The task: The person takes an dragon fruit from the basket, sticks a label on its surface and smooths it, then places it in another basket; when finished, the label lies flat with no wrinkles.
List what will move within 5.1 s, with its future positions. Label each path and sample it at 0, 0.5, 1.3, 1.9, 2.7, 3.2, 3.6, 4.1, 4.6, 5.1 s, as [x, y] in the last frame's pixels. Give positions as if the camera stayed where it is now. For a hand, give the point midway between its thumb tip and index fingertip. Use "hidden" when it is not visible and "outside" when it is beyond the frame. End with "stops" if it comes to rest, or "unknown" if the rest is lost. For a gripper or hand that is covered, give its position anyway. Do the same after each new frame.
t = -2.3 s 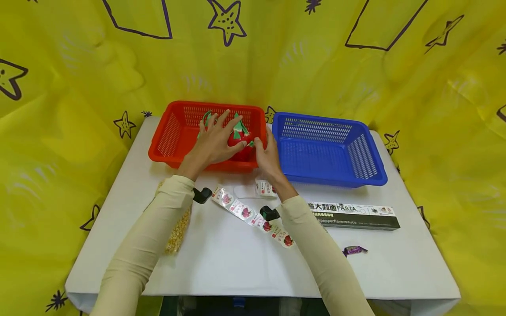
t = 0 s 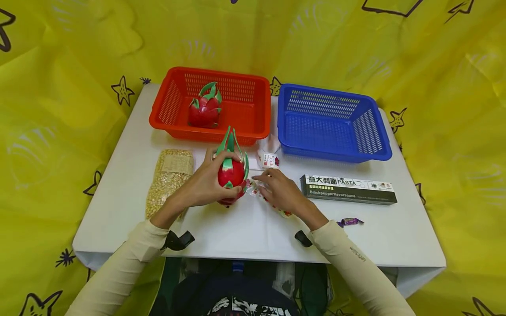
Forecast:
red dragon fruit: [231, 176] [239, 175] [237, 178] [238, 179] [242, 180] stops
white fruit label sticker: hidden hidden [275, 178] [257, 184] [242, 183] stops
strip of label backing tape: [255, 188] [258, 190] [266, 178] [271, 186] stops
left hand: [244, 174] [249, 179] [248, 181] [248, 181] [250, 176] [249, 166] [246, 161] [249, 167] stops
right hand: [259, 182] [264, 187] [281, 168] [264, 175] [244, 180] [246, 172] [244, 173] [245, 173] [248, 165] [249, 162]

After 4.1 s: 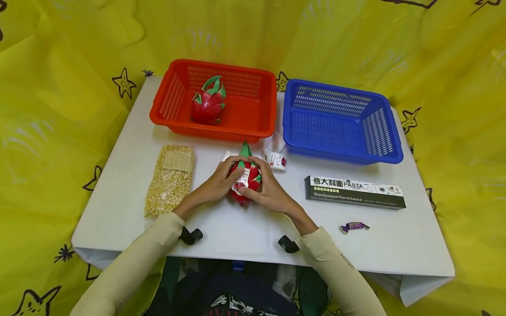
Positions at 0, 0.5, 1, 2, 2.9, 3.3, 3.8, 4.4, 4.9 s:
red dragon fruit: [246, 180] [245, 181] [245, 181] [244, 180] [307, 144] [330, 121] [314, 122] [310, 129] [310, 128]
white fruit label sticker: [241, 181] [242, 182] [243, 181] [242, 181] [315, 144] [332, 119] [311, 118] [309, 125] [312, 125]
left hand: [251, 167] [248, 166] [247, 166] [245, 162] [285, 108] [310, 105] [304, 107] [303, 111] [310, 117]
right hand: [248, 173] [250, 165] [252, 162] [239, 174] [306, 133] [327, 110] [309, 113] [307, 120] [312, 117]

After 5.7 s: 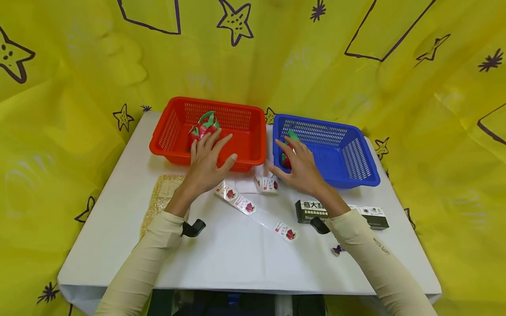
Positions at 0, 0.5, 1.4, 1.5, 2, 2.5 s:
right hand: [277, 154] [268, 156] [260, 133] [262, 132] stops

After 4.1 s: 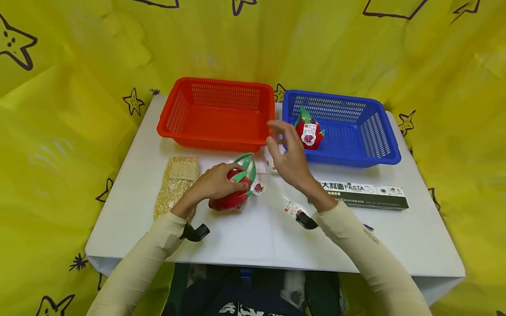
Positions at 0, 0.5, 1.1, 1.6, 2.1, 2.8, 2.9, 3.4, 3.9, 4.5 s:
red dragon fruit: [232, 189] [240, 184] stops
white fruit label sticker: [294, 210] [288, 203] [299, 189] [258, 185] [246, 180] [248, 179] [248, 179] [248, 182] [247, 180] [245, 184]
left hand: [251, 178] [257, 173] [255, 164] [248, 161] [252, 177] [253, 175] stops
right hand: [270, 133] [292, 200] [307, 183] [270, 178] [255, 175] [253, 186] [253, 185] [250, 190] [245, 193] [245, 190]

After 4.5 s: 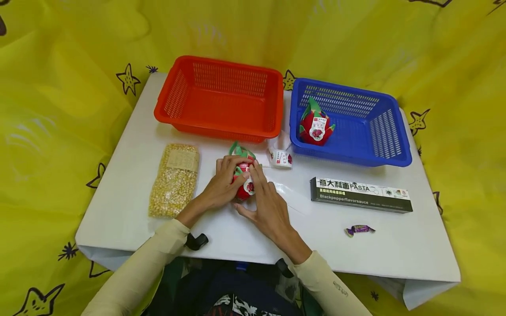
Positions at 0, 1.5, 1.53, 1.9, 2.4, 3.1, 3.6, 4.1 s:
red dragon fruit: [244, 176] [323, 189] [330, 186] [371, 140] [355, 132] [347, 133] stops
white fruit label sticker: [248, 182] [337, 190] [343, 186] [385, 141] [361, 127] [355, 125] stops
left hand: [253, 168] [287, 132] [293, 130] [319, 111] stops
right hand: [246, 186] [322, 177] [329, 172] [374, 128] [355, 124] [348, 126] stops

